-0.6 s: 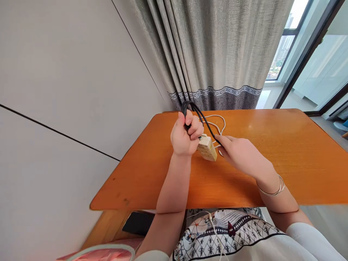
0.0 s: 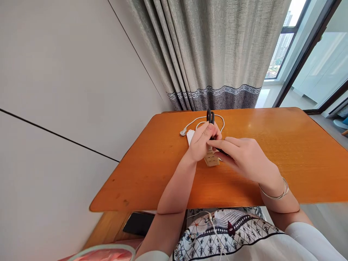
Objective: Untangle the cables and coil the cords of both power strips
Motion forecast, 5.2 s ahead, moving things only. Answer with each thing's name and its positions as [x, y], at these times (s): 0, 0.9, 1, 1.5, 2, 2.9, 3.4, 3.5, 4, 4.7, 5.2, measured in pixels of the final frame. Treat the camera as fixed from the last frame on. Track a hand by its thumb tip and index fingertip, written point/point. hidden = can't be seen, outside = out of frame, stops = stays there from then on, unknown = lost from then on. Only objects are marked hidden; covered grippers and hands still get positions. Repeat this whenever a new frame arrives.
yellowed power strip with black cord: [212, 157] [218, 171] [218, 166] [216, 164] [216, 162] [220, 164] [220, 163] [219, 165] [222, 170] [216, 159] [212, 158]
left hand: [217, 120]/[214, 137] [226, 129]/[215, 144] [225, 126]/[218, 143] [228, 135]/[227, 139] [226, 124]/[226, 133] [203, 116]/[207, 129] [201, 114]/[206, 130] [201, 115]/[206, 131] [222, 113]/[222, 133] [206, 107]/[208, 126] [198, 107]/[201, 124]
right hand: [217, 152]/[206, 145] [231, 130]/[224, 125] [232, 128]/[223, 126] [233, 129]/[227, 129] [228, 127]/[228, 127] [229, 133]/[221, 126] [224, 125]/[221, 122] [225, 126]/[221, 121] [237, 141]/[234, 134] [223, 130]/[232, 134] [228, 126]/[227, 127]

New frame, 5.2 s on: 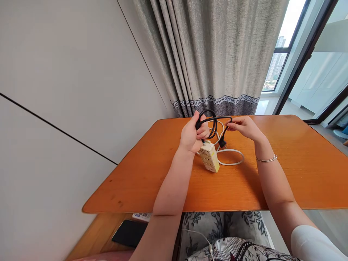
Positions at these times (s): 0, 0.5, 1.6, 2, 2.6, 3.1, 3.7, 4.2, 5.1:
yellowed power strip with black cord: [209, 157] [218, 164] [216, 168] [218, 166] [213, 154] [215, 156] [220, 158] [219, 169] [221, 166]
left hand: [198, 108]/[200, 122] [212, 120]/[214, 129] [224, 117]/[221, 139] [212, 112]/[212, 133] [189, 105]/[198, 127] [212, 122]/[213, 132] [210, 115]/[212, 135] [208, 118]/[212, 127] [199, 119]/[216, 120]
right hand: [225, 126]/[225, 128] [243, 104]/[241, 111] [267, 94]/[261, 102] [251, 102]/[248, 108] [220, 132]/[219, 138] [216, 125]/[216, 129] [220, 127]/[217, 123] [223, 112]/[219, 119] [223, 123]/[224, 124]

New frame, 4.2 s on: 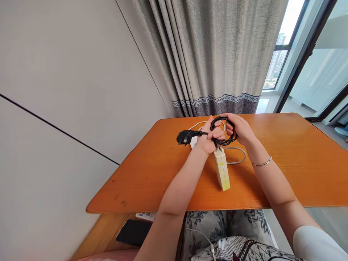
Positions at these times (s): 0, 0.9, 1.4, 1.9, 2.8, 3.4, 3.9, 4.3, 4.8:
yellowed power strip with black cord: [222, 168] [224, 164] [223, 165] [222, 165] [221, 164] [214, 154] [203, 139] [209, 132] [227, 125]
left hand: [210, 117]/[214, 125] [201, 118]/[218, 118] [202, 120]/[218, 119] [208, 116]/[215, 123] [206, 113]/[216, 122] [185, 109]/[198, 116] [156, 114]/[176, 114] [165, 107]/[181, 111] [202, 107]/[211, 119]
right hand: [225, 111]/[221, 118] [225, 122]/[226, 122] [224, 127]/[225, 126] [223, 117]/[225, 122] [224, 114]/[221, 118] [205, 153]/[205, 141] [213, 154]/[208, 142] [219, 135]/[214, 128] [227, 119]/[238, 93]

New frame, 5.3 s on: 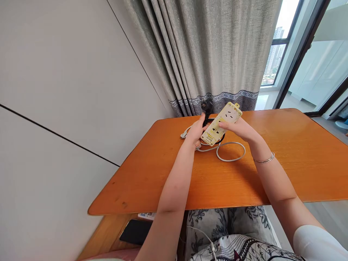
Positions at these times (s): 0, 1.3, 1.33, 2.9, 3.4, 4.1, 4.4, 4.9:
yellowed power strip with black cord: [222, 123] [236, 107] [237, 107] [235, 106] [275, 121] [284, 124] [283, 124] [275, 126]
left hand: [203, 109]/[213, 120] [213, 118]/[216, 115] [217, 121]/[217, 115] [213, 115]/[212, 109] [218, 119]/[217, 113] [226, 125]/[228, 122] [228, 126]/[229, 124] [231, 129]/[232, 129]
right hand: [216, 124]/[214, 121] [243, 99]/[233, 100] [245, 99]/[234, 99] [237, 101]/[230, 106] [277, 117]/[275, 119] [270, 125]/[275, 124] [271, 126]/[282, 115] [263, 128]/[268, 121]

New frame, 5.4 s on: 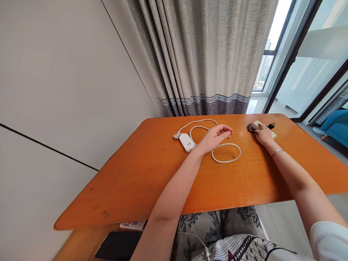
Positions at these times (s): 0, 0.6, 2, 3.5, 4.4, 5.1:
yellowed power strip with black cord: [264, 130] [258, 135] [242, 136] [243, 135] [246, 135] [266, 128]
left hand: [232, 133]/[231, 133] [237, 139]/[238, 139] [232, 140]/[230, 133] [233, 143]/[238, 142] [232, 140]/[237, 140] [230, 140]/[234, 139]
right hand: [255, 133]/[253, 133] [243, 140]/[247, 139] [248, 142]/[246, 132] [244, 139]/[243, 131] [238, 142]/[236, 139] [258, 134]/[257, 133]

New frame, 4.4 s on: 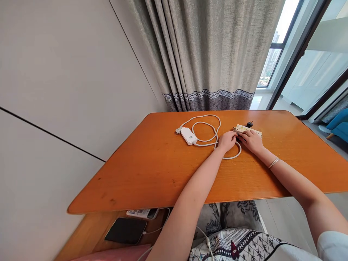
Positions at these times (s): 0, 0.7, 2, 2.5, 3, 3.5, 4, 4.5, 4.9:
yellowed power strip with black cord: [249, 132] [269, 125] [272, 125] stops
white power strip with white cord: [189, 136] [189, 136] [189, 136] [190, 137] [190, 138] [199, 134] [201, 124] [196, 121] [185, 129]
left hand: [234, 137]/[239, 136] [232, 136]/[236, 136] [203, 139]/[208, 136] [209, 145]/[211, 144] [207, 140]/[208, 144] [204, 112]/[206, 118] [190, 98]/[194, 102] [165, 99]/[169, 94] [176, 98]/[180, 97]
right hand: [240, 138]/[238, 135] [260, 131]/[259, 130] [228, 144]/[226, 139] [232, 141]/[230, 138] [234, 137]/[233, 139] [245, 110]/[239, 113] [222, 113]/[223, 100] [211, 128]/[211, 122] [219, 120]/[216, 116]

